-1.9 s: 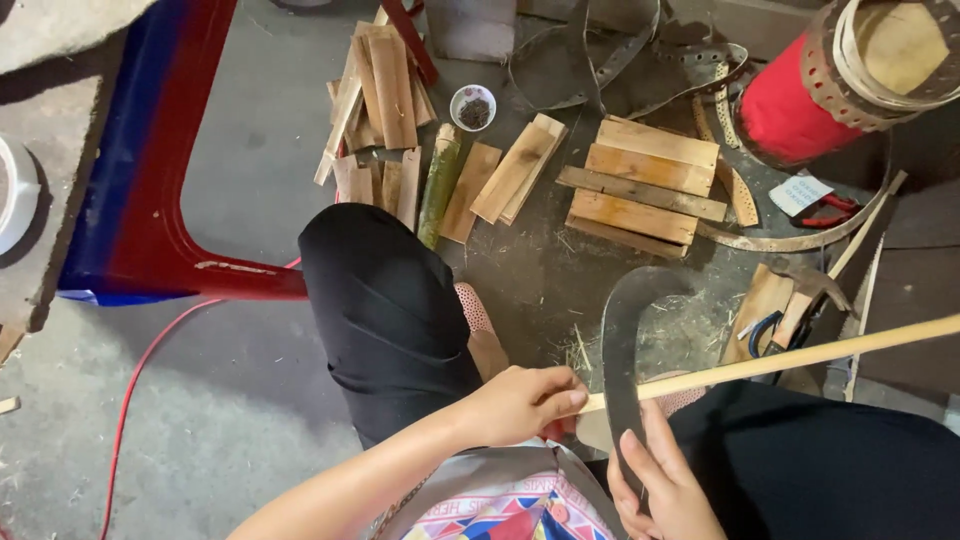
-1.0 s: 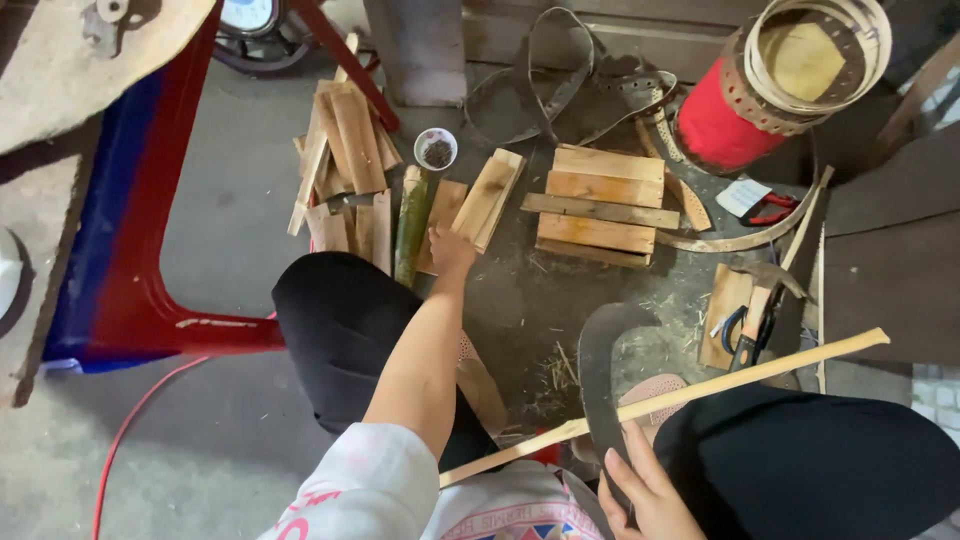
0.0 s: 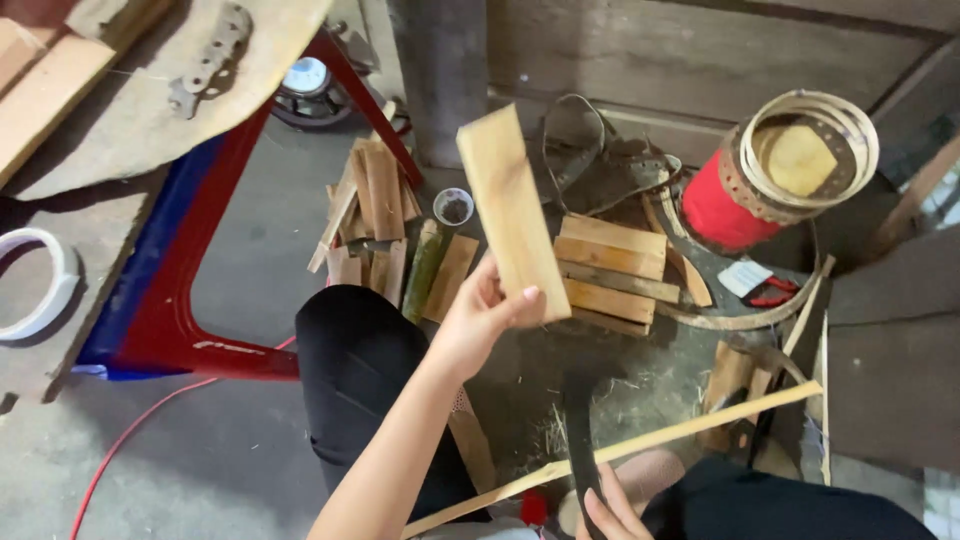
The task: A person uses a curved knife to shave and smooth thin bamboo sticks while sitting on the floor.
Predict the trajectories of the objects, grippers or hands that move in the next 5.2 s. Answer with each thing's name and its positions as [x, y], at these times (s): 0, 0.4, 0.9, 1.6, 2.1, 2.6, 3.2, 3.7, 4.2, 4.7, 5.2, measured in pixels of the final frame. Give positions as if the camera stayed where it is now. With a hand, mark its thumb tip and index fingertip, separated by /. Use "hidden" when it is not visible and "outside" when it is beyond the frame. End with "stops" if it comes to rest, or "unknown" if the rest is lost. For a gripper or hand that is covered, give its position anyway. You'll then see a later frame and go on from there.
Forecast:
curved knife: [585, 472] [589, 462] [595, 445] [596, 446] [594, 445] [591, 449] [597, 461] [575, 460] [598, 435] [588, 448] [612, 414]
thin bamboo stick: [612, 453] [612, 437] [620, 434] [618, 430] [616, 430] [617, 435] [613, 449] [587, 439] [628, 403] [616, 389] [595, 388]
short pale wooden plank: [513, 218] [481, 259] [274, 183] [237, 199] [281, 198] [501, 309] [502, 250] stops
left hand: [532, 293]/[531, 254] [455, 242]/[507, 223] [378, 218]/[340, 160] [266, 231]/[297, 162] [270, 225]/[333, 164] [510, 319]/[515, 316] [464, 257]/[443, 233] [368, 309]/[315, 280] [544, 440]/[531, 430] [542, 440]/[542, 446] [525, 441]/[523, 444]
right hand: [591, 505]/[592, 486] [597, 483]/[594, 449] [597, 489]/[600, 461] [603, 468]/[586, 444] [603, 470]/[584, 444] [598, 482]/[588, 436] [602, 489]/[599, 444] [580, 474]/[567, 435] [605, 454]/[602, 409] [592, 471]/[588, 420] [621, 439]/[617, 402]

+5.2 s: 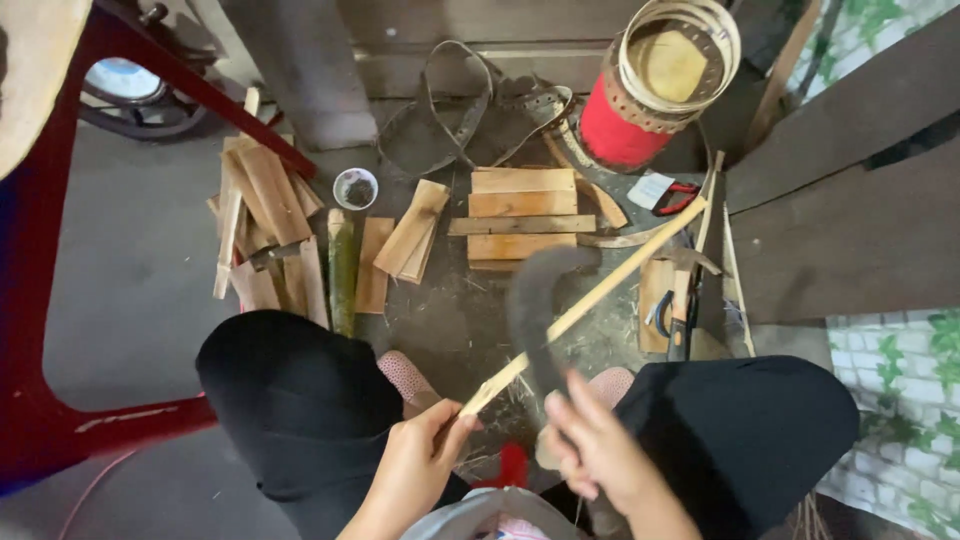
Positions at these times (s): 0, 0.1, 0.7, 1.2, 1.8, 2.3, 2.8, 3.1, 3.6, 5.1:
curved knife: [549, 378] [601, 362] [499, 428] [589, 404] [526, 422] [520, 426] [531, 424] [561, 412] [684, 395] [597, 416]
thin bamboo stick: [528, 357] [532, 355] [543, 372] [538, 375] [547, 370] [546, 361] [542, 374] [536, 386] [516, 353] [392, 235]
left hand: [469, 428]/[469, 431] [468, 430]/[470, 434] [477, 438]/[481, 429] [474, 440]/[475, 446] [477, 442]/[485, 442] [480, 443]/[485, 441] [476, 445]/[482, 437] [472, 445]/[479, 436] [456, 420]/[465, 417] [401, 252]/[407, 240]
right hand: [559, 401]/[553, 364] [599, 385]/[593, 344] [511, 462]/[502, 411] [591, 423]/[589, 370] [541, 447]/[556, 372] [535, 451]/[544, 377] [540, 450]/[538, 384] [571, 435]/[578, 370] [679, 413]/[708, 339] [627, 428]/[550, 372]

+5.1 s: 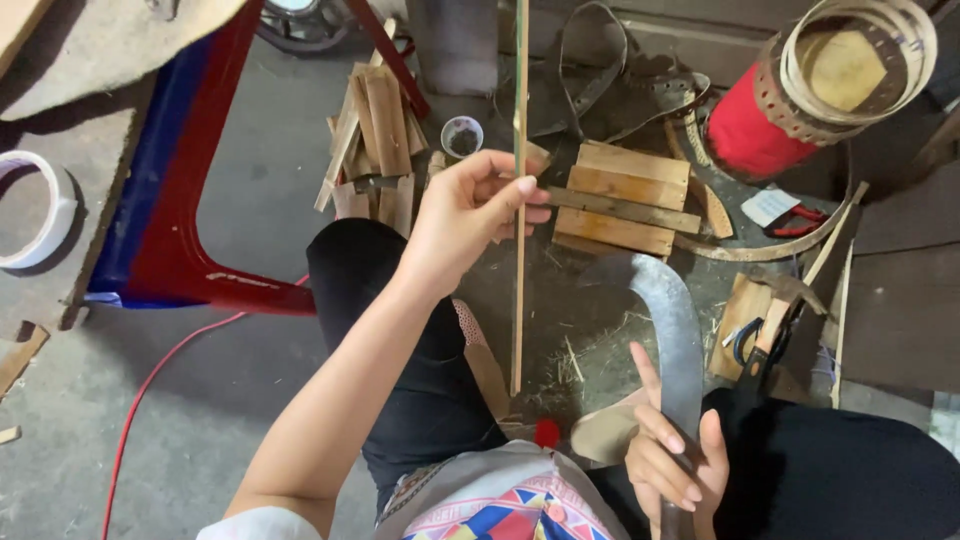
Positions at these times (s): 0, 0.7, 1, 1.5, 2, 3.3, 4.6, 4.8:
curved knife: [681, 399] [664, 400] [620, 389] [617, 385] [675, 378] [816, 408] [754, 357] [739, 350]
thin bamboo stick: [521, 165] [542, 169] [597, 184] [570, 212] [570, 251] [615, 211] [586, 243] [606, 268]
left hand: [527, 184]/[533, 174] [544, 219]/[561, 209] [592, 247]/[609, 238] [578, 231]/[591, 223] [558, 243]/[541, 205] [611, 237]/[617, 223] [582, 261]/[590, 244] [607, 282]/[601, 272]
right hand: [716, 418]/[635, 345] [689, 419]/[618, 349] [627, 419]/[563, 368] [606, 422]/[592, 370] [658, 437]/[644, 390] [824, 448]/[743, 423] [743, 396]/[728, 338] [726, 397]/[721, 313]

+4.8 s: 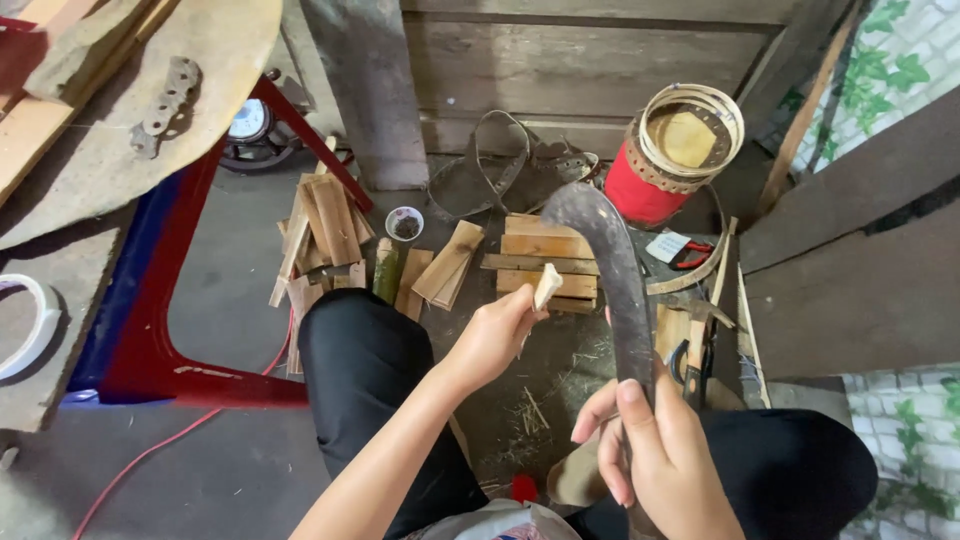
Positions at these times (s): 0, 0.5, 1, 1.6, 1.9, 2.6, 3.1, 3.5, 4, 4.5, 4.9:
curved knife: [633, 348] [644, 347] [657, 349] [675, 379] [676, 400] [674, 386] [671, 374] [632, 345] [608, 336] [608, 345] [610, 348]
thin bamboo stick: [534, 309] [561, 315] [549, 314] [348, 225] [338, 225] [381, 222] [450, 258] [529, 305] [540, 310] [543, 319] [545, 318]
left hand: [537, 321]/[531, 313] [563, 330]/[557, 319] [550, 323]/[547, 309] [346, 214]/[351, 214] [331, 207]/[336, 211] [403, 236]/[379, 216] [480, 304]/[481, 294] [523, 339]/[530, 331] [552, 336]/[549, 288] [551, 331]/[543, 321] [550, 333]/[545, 320]
right hand: [630, 384]/[617, 324] [637, 389]/[617, 344] [652, 382]/[638, 327] [660, 369]/[637, 360] [647, 384]/[639, 386] [644, 395]/[643, 407] [653, 377]/[638, 347] [621, 371]/[603, 304] [604, 358]/[576, 385] [620, 374]/[583, 324] [620, 377]/[582, 334]

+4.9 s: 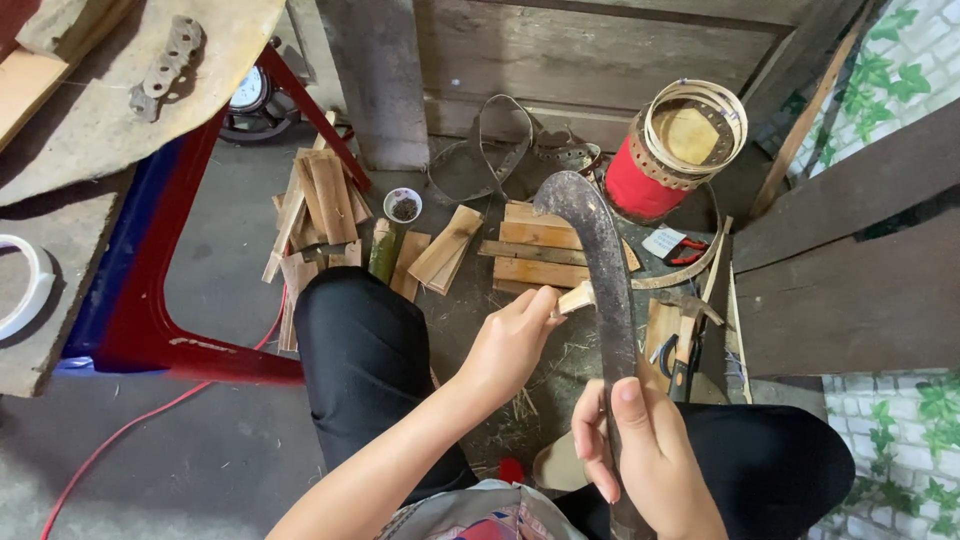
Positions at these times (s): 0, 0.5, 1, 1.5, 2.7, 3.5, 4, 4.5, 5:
curved knife: [618, 342] [614, 342] [615, 345] [616, 347] [613, 349] [617, 353] [620, 356] [621, 360] [624, 368]
right hand: [628, 372]/[588, 326] [621, 372]/[591, 320] [619, 377]/[605, 309] [621, 379]/[589, 338] [618, 382]/[594, 332] [618, 394]/[581, 370] [616, 397]/[588, 358] [619, 409]/[609, 339] [615, 410]/[604, 354]

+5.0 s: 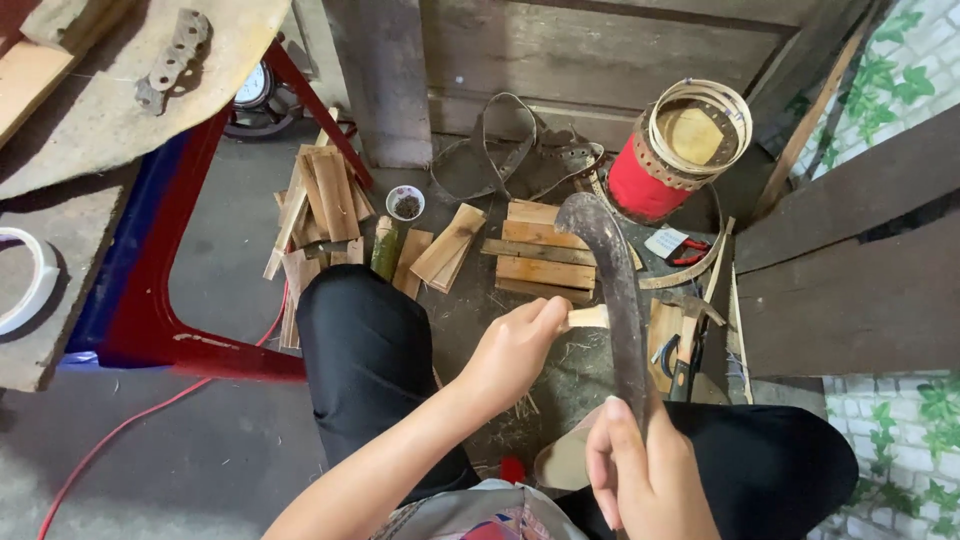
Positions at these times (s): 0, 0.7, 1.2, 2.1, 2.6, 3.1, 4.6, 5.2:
curved knife: [629, 361] [629, 357] [625, 356] [635, 360] [663, 388] [644, 353] [636, 352] [648, 359]
left hand: [561, 329]/[556, 319] [559, 326]/[558, 315] [561, 330]/[563, 317] [553, 326]/[553, 311] [555, 330]/[560, 313] [552, 331]/[554, 315] [546, 340]/[544, 288] [541, 344]/[535, 294]
right hand: [620, 403]/[608, 348] [617, 397]/[597, 363] [614, 407]/[599, 365] [620, 410]/[616, 355] [637, 431]/[606, 426] [625, 398]/[604, 392] [616, 399]/[607, 364] [623, 387]/[607, 405]

